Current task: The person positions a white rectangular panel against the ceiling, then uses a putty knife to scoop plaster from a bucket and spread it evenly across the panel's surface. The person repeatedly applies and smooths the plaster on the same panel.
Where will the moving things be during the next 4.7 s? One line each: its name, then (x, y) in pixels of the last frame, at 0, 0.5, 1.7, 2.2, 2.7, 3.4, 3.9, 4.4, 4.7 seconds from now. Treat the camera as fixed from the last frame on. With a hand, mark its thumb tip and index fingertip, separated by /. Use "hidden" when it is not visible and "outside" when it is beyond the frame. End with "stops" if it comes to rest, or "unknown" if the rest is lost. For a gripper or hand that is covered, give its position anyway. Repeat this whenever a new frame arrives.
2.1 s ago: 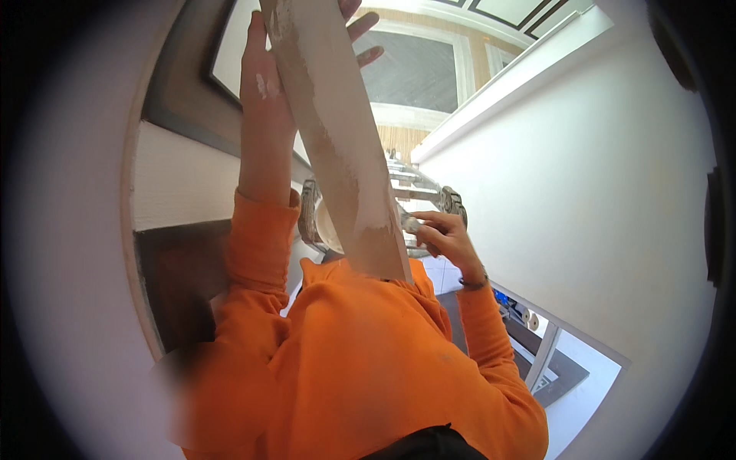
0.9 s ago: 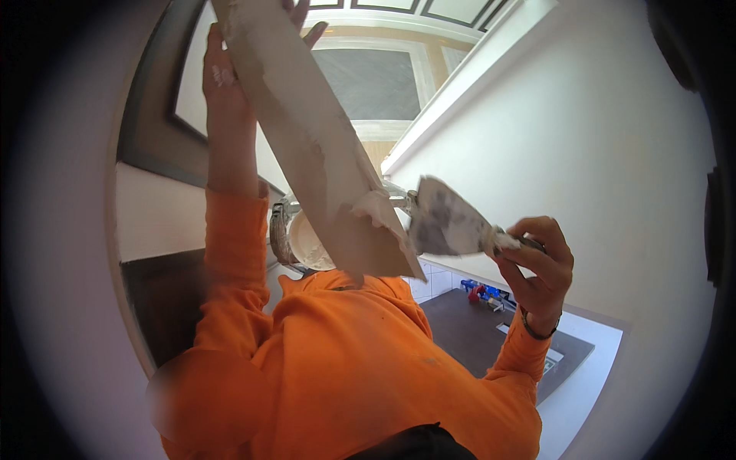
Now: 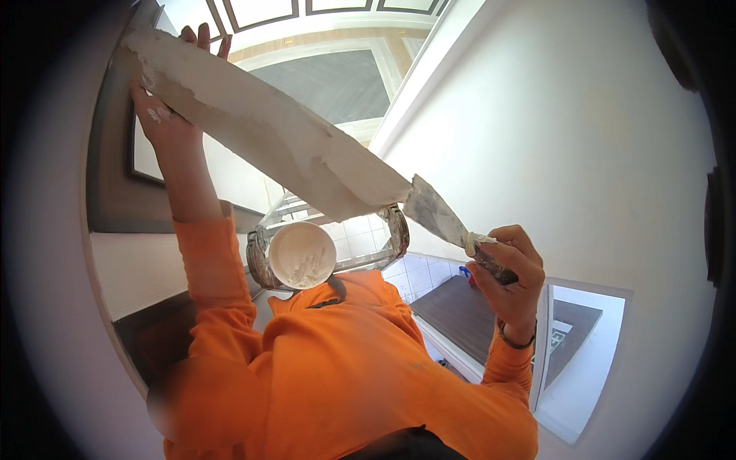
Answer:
long white plaster panel: (262, 124) (280, 114) (279, 171) (294, 170) (283, 169) (256, 114) (297, 141) (285, 140) (275, 119)
metal putty knife: (454, 228) (431, 211) (430, 260) (377, 219) (430, 186) (413, 206) (369, 165) (421, 141) (381, 143)
left hand: (142, 62)/(177, 33) (140, 61)/(181, 34) (213, 62)/(245, 38) (225, 57)/(269, 30) (193, 56)/(241, 24) (143, 67)/(190, 28) (215, 56)/(263, 19) (198, 61)/(244, 19) (162, 79)/(221, 21)
right hand: (467, 265)/(475, 244) (432, 245)/(442, 233) (469, 256)/(456, 248) (405, 227)/(393, 210) (450, 201)/(442, 178) (456, 245)/(439, 217) (410, 189)/(392, 162) (453, 161)/(433, 137) (425, 183)/(409, 155)

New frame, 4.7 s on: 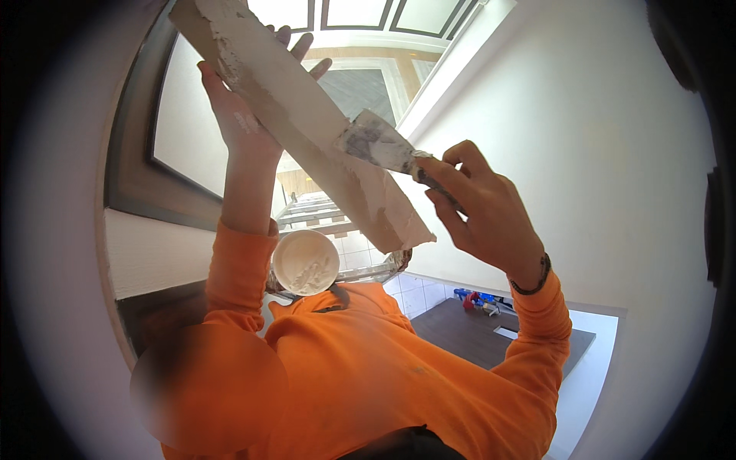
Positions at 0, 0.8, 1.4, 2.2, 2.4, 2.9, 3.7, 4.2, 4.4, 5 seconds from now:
long white plaster panel: (301, 124) (287, 115) (299, 135) (333, 151) (323, 146) (316, 138) (333, 152) (315, 148) (332, 153) (309, 138)
metal putty knife: (400, 155) (448, 223) (467, 226) (378, 144) (388, 139) (420, 138) (364, 151) (435, 141) (416, 153) (437, 136)
left hand: (197, 70)/(262, 24) (178, 58)/(225, 17) (199, 63)/(243, 25) (267, 76)/(324, 51) (257, 76)/(310, 46) (252, 78)/(302, 45) (272, 76)/(325, 50) (252, 77)/(302, 46) (273, 79)/(326, 49) (240, 75)/(301, 44)
right hand: (437, 195)/(425, 168) (478, 259)/(469, 234) (496, 257)/(486, 227) (410, 160)/(396, 144) (423, 150)/(404, 140) (440, 164)/(425, 139) (393, 162)/(377, 149) (453, 159)/(441, 144) (443, 152)/(420, 140) (458, 140)/(447, 136)

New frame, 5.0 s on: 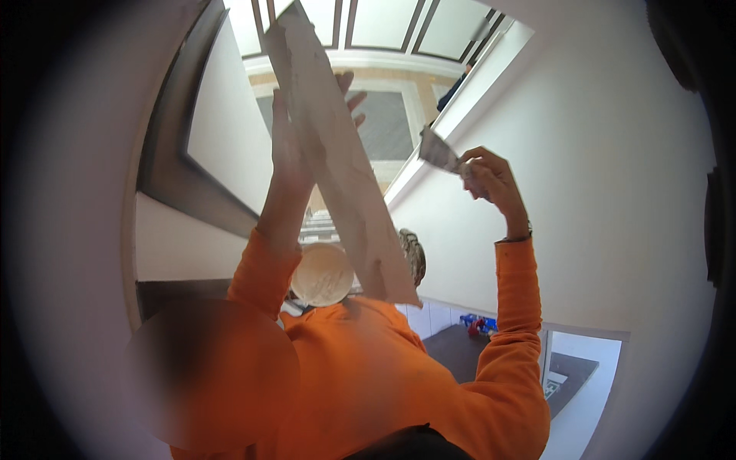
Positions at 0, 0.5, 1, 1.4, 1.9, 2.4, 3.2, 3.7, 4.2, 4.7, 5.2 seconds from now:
long white plaster panel: (333, 155) (365, 186) (368, 185) (364, 187) (363, 191) (361, 192) (350, 196) (342, 198) (304, 161) (333, 161) (322, 159)
metal putty knife: (451, 161) (363, 268) (355, 269) (350, 277) (344, 283) (329, 271) (336, 283) (340, 264) (434, 169) (349, 92) (370, 142)
left hand: (274, 90)/(330, 67) (277, 71)/(326, 45) (279, 77)/(324, 53) (277, 85)/(321, 60) (276, 86)/(321, 63) (273, 92)/(317, 65) unknown
right hand: (471, 165)/(460, 161) (388, 274)/(385, 256) (366, 265)/(366, 249) (361, 263)/(360, 250) (356, 275)/(355, 264) (343, 269)/(342, 258) (343, 281)/(356, 284) (374, 264)/(368, 265) (449, 183)/(434, 187) (382, 112)/(376, 82) (405, 150)/(391, 127)

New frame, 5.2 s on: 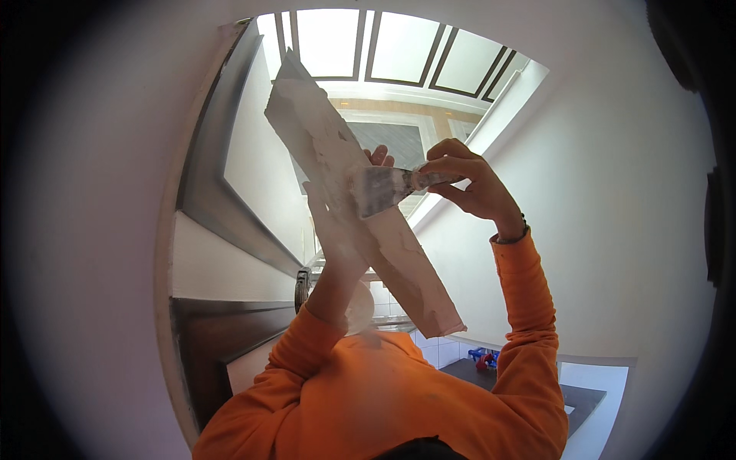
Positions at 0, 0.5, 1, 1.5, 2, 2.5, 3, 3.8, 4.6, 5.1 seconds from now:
long white plaster panel: (357, 198) (354, 201) (373, 204) (386, 203) (387, 209) (379, 203) (375, 201) (376, 200) (378, 189) (384, 187)
metal putty knife: (400, 184) (453, 167) (402, 108) (384, 80) (379, 47) (399, 70) (423, 68) (421, 54) (386, 73) (381, 56)
left hand: (305, 182)/(360, 150) (297, 188)/(348, 149) (335, 201)/(393, 179) (353, 203)/(410, 186) (356, 203)/(413, 186) (343, 208)/(407, 187) (332, 207)/(402, 188) (339, 207)/(403, 191) (343, 199)/(403, 175) (354, 203)/(413, 180)
right hand: (431, 193)/(420, 171) (476, 184)/(467, 158) (445, 94)/(424, 89) (418, 54)/(386, 52) (417, 16)/(382, 19) (430, 65)/(412, 47) (451, 74)/(433, 52) (453, 51)/(432, 31) (431, 80)/(406, 54) (439, 46)/(407, 31)

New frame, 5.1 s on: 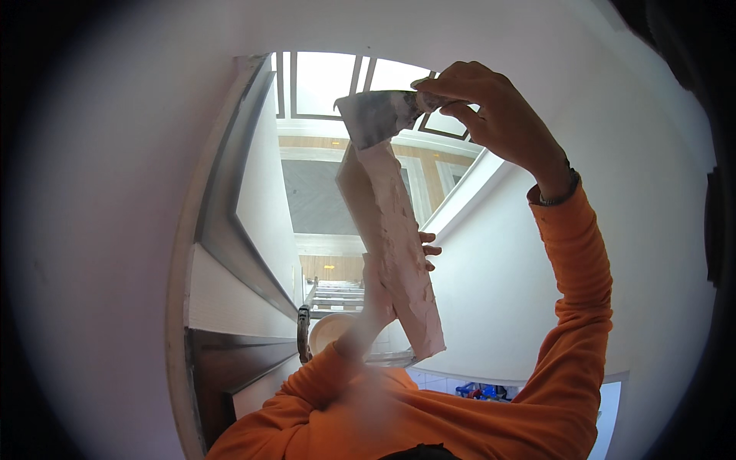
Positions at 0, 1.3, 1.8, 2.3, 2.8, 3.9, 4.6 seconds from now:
long white plaster panel: (389, 230) (382, 207) (372, 206) (359, 202) (356, 202) (340, 205) (334, 203)
metal putty knife: (397, 110) (394, 147) (395, 177) (391, 197) (387, 184) (392, 231) (423, 259)
left hand: (362, 244)/(414, 224) (353, 230)/(397, 205) (339, 222)/(375, 198) (323, 216)/(367, 193) (324, 221)/(369, 198) (294, 206)/(345, 165) (271, 180)/(316, 135)
right hand: (448, 104)/(423, 89) (423, 207)/(424, 160) (422, 231)/(422, 188) (419, 249)/(421, 209) (419, 238)/(419, 197) (419, 269)/(416, 242) (444, 293)/(438, 270)

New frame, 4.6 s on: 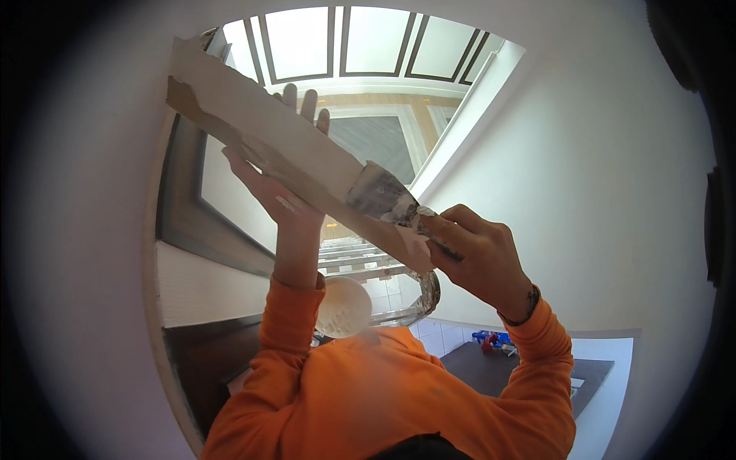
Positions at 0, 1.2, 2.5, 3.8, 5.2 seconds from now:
long white plaster panel: (293, 161) (317, 159) (359, 192) (354, 192) (344, 183)
metal putty knife: (405, 209) (477, 250) (465, 191) (369, 106) (369, 108)
left hand: (221, 151)/(261, 91) (215, 114)/(250, 74) (297, 161)/(342, 128) (318, 199)/(371, 165) (328, 202)/(367, 167)
right hand: (433, 246)/(423, 221) (503, 277)/(495, 261) (486, 219)/(470, 197) (403, 137)/(388, 110) (417, 150)/(392, 124)

